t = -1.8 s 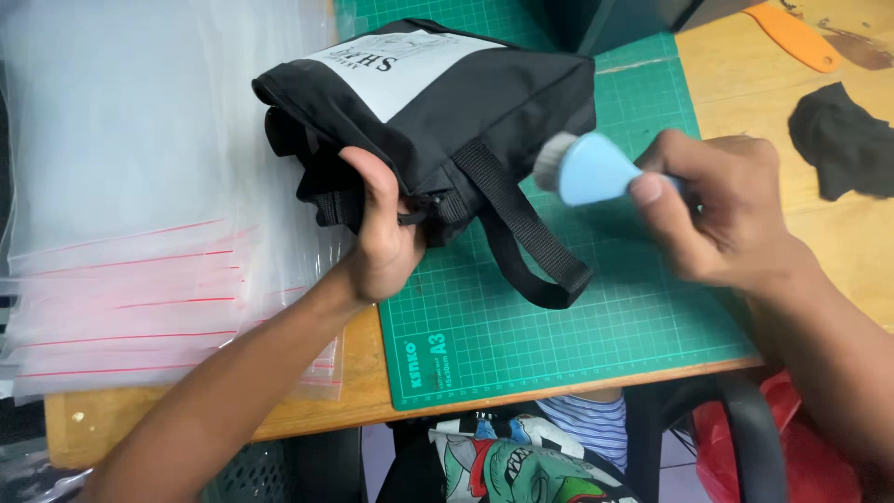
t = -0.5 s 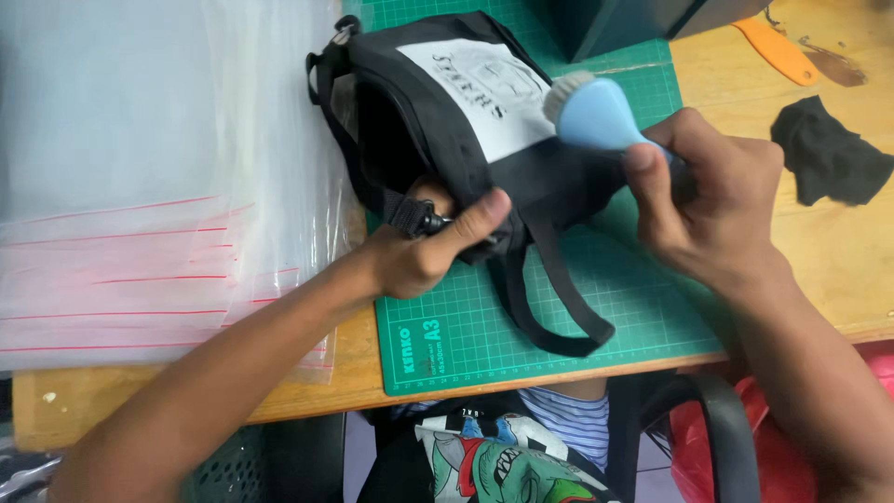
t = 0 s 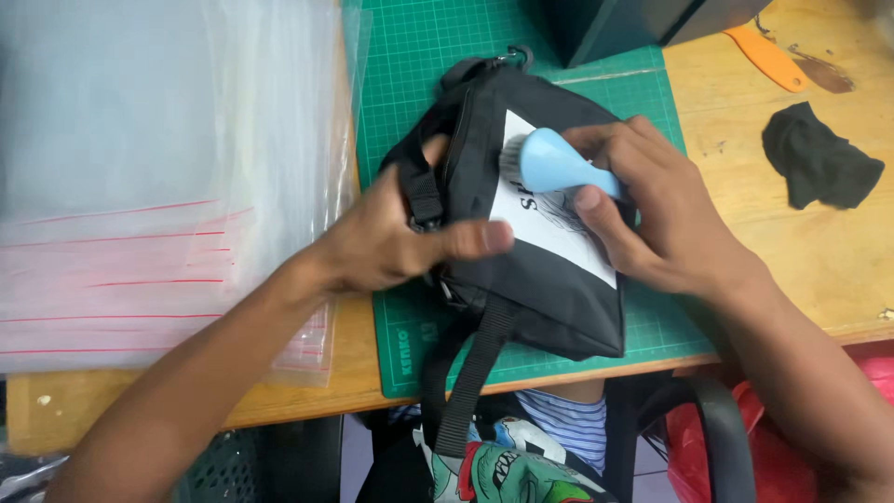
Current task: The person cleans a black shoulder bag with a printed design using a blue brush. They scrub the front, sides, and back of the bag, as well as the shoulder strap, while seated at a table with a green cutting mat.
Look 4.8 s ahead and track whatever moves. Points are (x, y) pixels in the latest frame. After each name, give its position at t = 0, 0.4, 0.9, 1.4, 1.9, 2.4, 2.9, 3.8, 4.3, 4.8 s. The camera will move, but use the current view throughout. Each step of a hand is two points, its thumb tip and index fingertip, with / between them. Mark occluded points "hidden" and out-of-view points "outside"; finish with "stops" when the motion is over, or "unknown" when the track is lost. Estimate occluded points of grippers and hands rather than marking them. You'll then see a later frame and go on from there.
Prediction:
black shoulder bag with printed patch: (531, 217) (509, 223) (513, 225) (511, 227) (489, 211) (487, 216) (484, 219) (514, 106) (487, 105) (502, 154)
light blue brush: (573, 168) (521, 180) (525, 156) (572, 106) (625, 87) (645, 148) (625, 104) (819, 80) (844, 65) (568, 244)
black shoulder strap with clips: (416, 161) (418, 111) (424, 107) (419, 110) (442, 86) (442, 86) (442, 86) (313, 80) (521, 59) (612, 108)
left hand: (489, 222)/(509, 173) (451, 184)/(455, 157) (451, 189)/(454, 161) (451, 185)/(448, 159) (451, 159)/(409, 75) (494, 234)/(462, 138) (411, 225)/(324, 213) (385, 136)/(323, 50) (356, 160)/(364, 165) (469, 275)/(475, 277)
right hand: (585, 193)/(596, 193) (548, 184)/(560, 196) (541, 150)/(568, 166) (580, 115)/(608, 119) (597, 151)/(639, 142) (655, 118)/(732, 173) (583, 183)/(639, 146) (682, 88)/(761, 123) (824, 120)/(793, 52) (584, 247)/(594, 245)

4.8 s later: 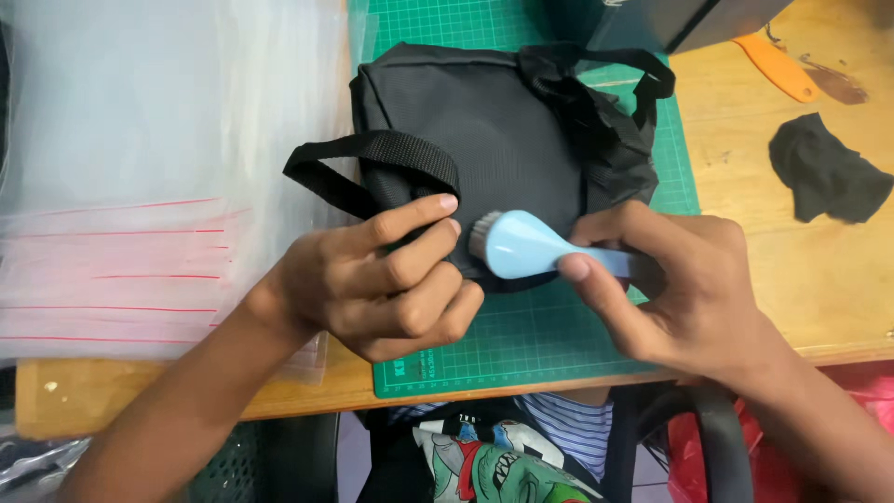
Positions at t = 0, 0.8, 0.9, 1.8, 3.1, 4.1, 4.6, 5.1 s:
black shoulder bag with printed patch: (489, 161) (500, 168) (503, 169) (475, 158) (486, 153) (504, 151) (504, 151) (499, 134)
light blue brush: (552, 251) (731, 141) (726, 140) (735, 137) stops
black shoulder strap with clips: (594, 119) (596, 130) (600, 127) (540, 120) (565, 135) (667, 122) (714, 116) (702, 173)
left hand: (452, 279)/(460, 281) (441, 274)/(433, 245) (453, 277)/(449, 246) (454, 248)/(443, 224) (469, 279)/(460, 261) (466, 280)/(423, 204) (628, 244)/(618, 171) (638, 169)/(638, 155)
right hand: (572, 255)/(583, 253) (729, 183)/(748, 141) (724, 176)/(743, 141) (465, 234)/(463, 197) (474, 255)/(474, 229) unknown

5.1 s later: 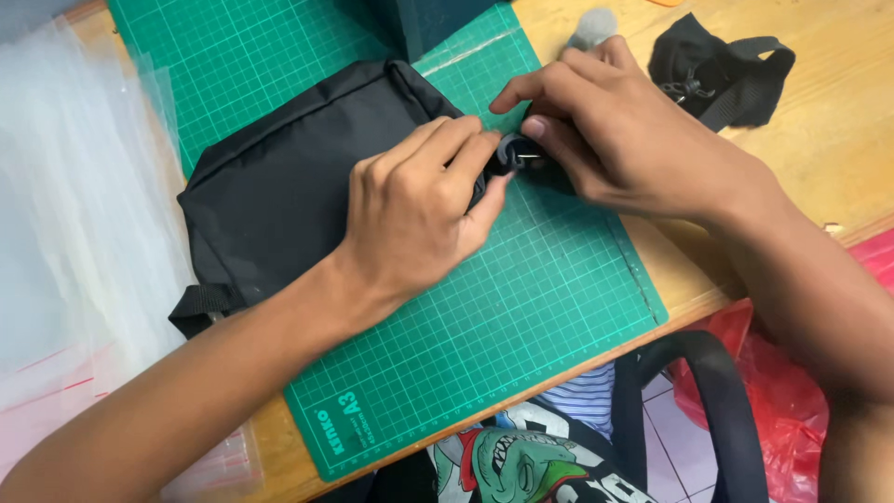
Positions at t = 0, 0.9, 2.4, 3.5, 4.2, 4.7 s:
black shoulder bag with printed patch: (324, 189) (330, 182) (336, 192) (338, 200) (341, 196) (338, 204)
black shoulder strap with clips: (559, 156) (564, 147) (604, 146) (600, 145) (621, 138) (615, 154)
left hand: (500, 164)/(489, 155) (504, 162)/(502, 145) (512, 184)/(507, 181) (518, 175)/(508, 161) (519, 179)/(517, 148) (512, 172)/(502, 169)
right hand: (528, 133)/(506, 112) (527, 144)/(530, 121) (528, 153)/(516, 129) (525, 145)/(510, 109) (535, 138)/(538, 128) (520, 155)/(513, 133)

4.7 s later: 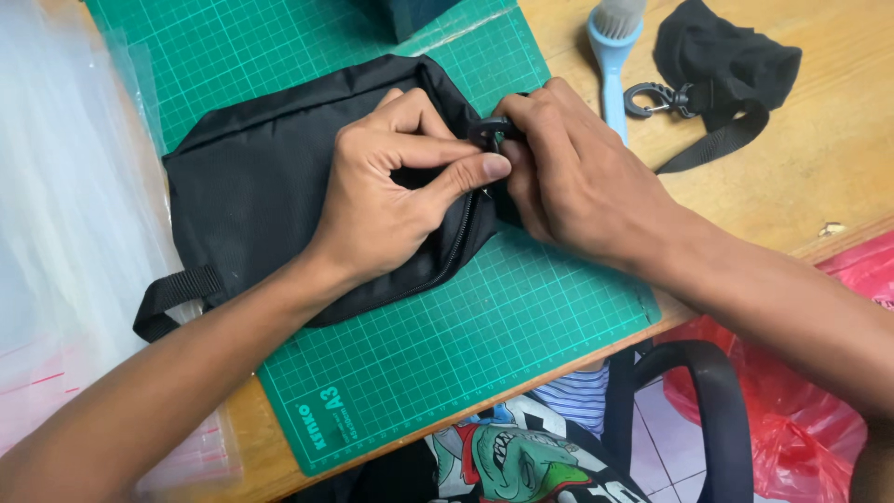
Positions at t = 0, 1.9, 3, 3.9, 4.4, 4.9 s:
light blue brush: (612, 70) (612, 70) (616, 86) (735, 183) (735, 135) (669, 135)
black shoulder strap with clips: (615, 147) (434, 219) (407, 280) (440, 266) (437, 272) (428, 271)
left hand: (505, 163)/(494, 160) (100, 338)/(79, 318) (424, 330)/(383, 335) (415, 315)/(380, 342) (401, 329)/(373, 355) (401, 334)/(374, 353)
right hand: (514, 144)/(506, 121) outside (560, 146)/(614, 110) (768, 228)/(751, 189) (745, 192)/(738, 142) (692, 192)/(667, 152)

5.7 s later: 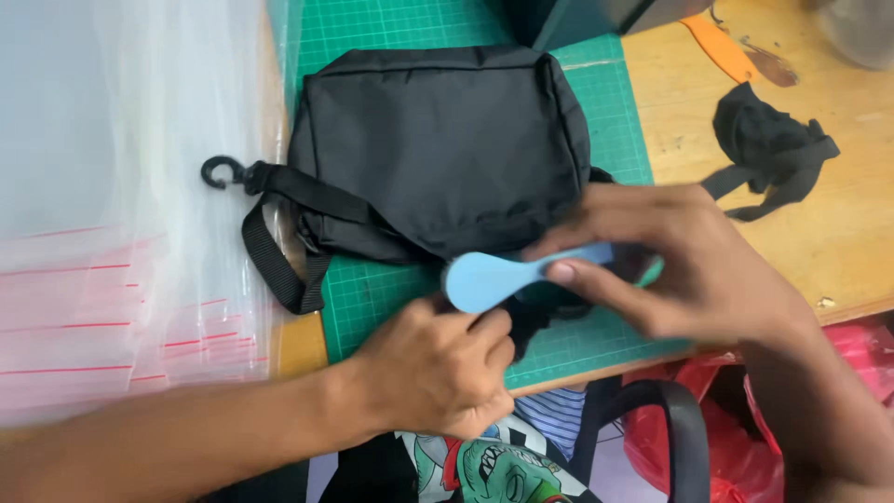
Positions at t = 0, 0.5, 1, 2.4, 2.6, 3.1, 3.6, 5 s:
light blue brush: (520, 274) (468, 203) (422, 165) (735, 147) (715, 153) (702, 140) (750, 125) (819, 100)
black shoulder strap with clips: (524, 307) (533, 339) (535, 345) (585, 227) (611, 246) (615, 243) (635, 185) (569, 154)
left hand: (493, 373)/(475, 360) (506, 396)/(480, 379) (507, 397)/(488, 378) (551, 263)/(525, 202) (637, 294)/(656, 285) (602, 262)/(609, 241) (608, 409)/(492, 332) (515, 407)/(449, 356)
right hand: (548, 276)/(528, 259) (431, 182)/(421, 173) (396, 164)/(384, 136) (627, 239)/(744, 243) (620, 247)/(731, 251) (641, 245)/(736, 247) (695, 163)/(765, 195) (823, 87)/(854, 149)

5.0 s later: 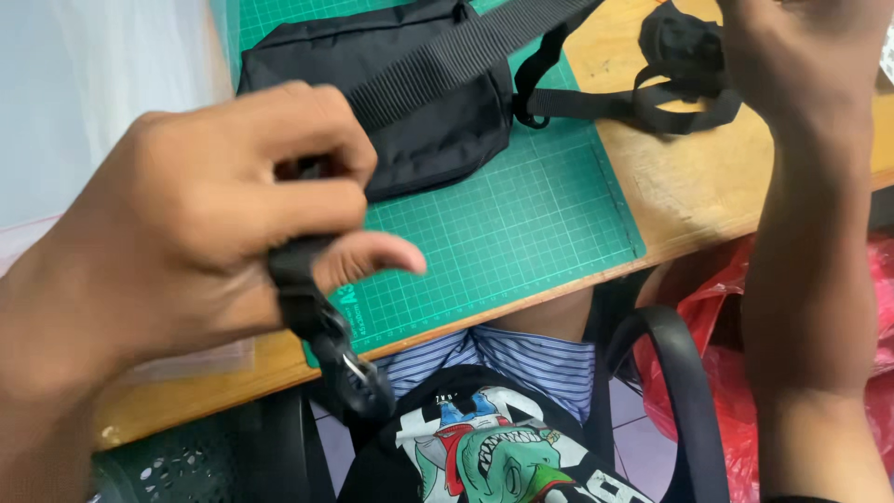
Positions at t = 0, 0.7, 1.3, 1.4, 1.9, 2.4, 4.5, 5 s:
light blue brush: (754, 7) (574, 68) stops
black shoulder strap with clips: (461, 59) (498, 86) (482, 80) stops
left hand: (412, 267)/(341, 223) (495, 202)/(593, 169) (377, 248)/(349, 196) (373, 244)/(348, 196) (369, 262)/(343, 208) (370, 262)/(339, 205) unknown
right hand: outside/(752, 19) (585, 72)/(602, 65) (310, 136)/(290, 129) (278, 140)/(261, 135) (289, 139)/(278, 150) (308, 175)/(279, 151) (660, 4)/outside unknown

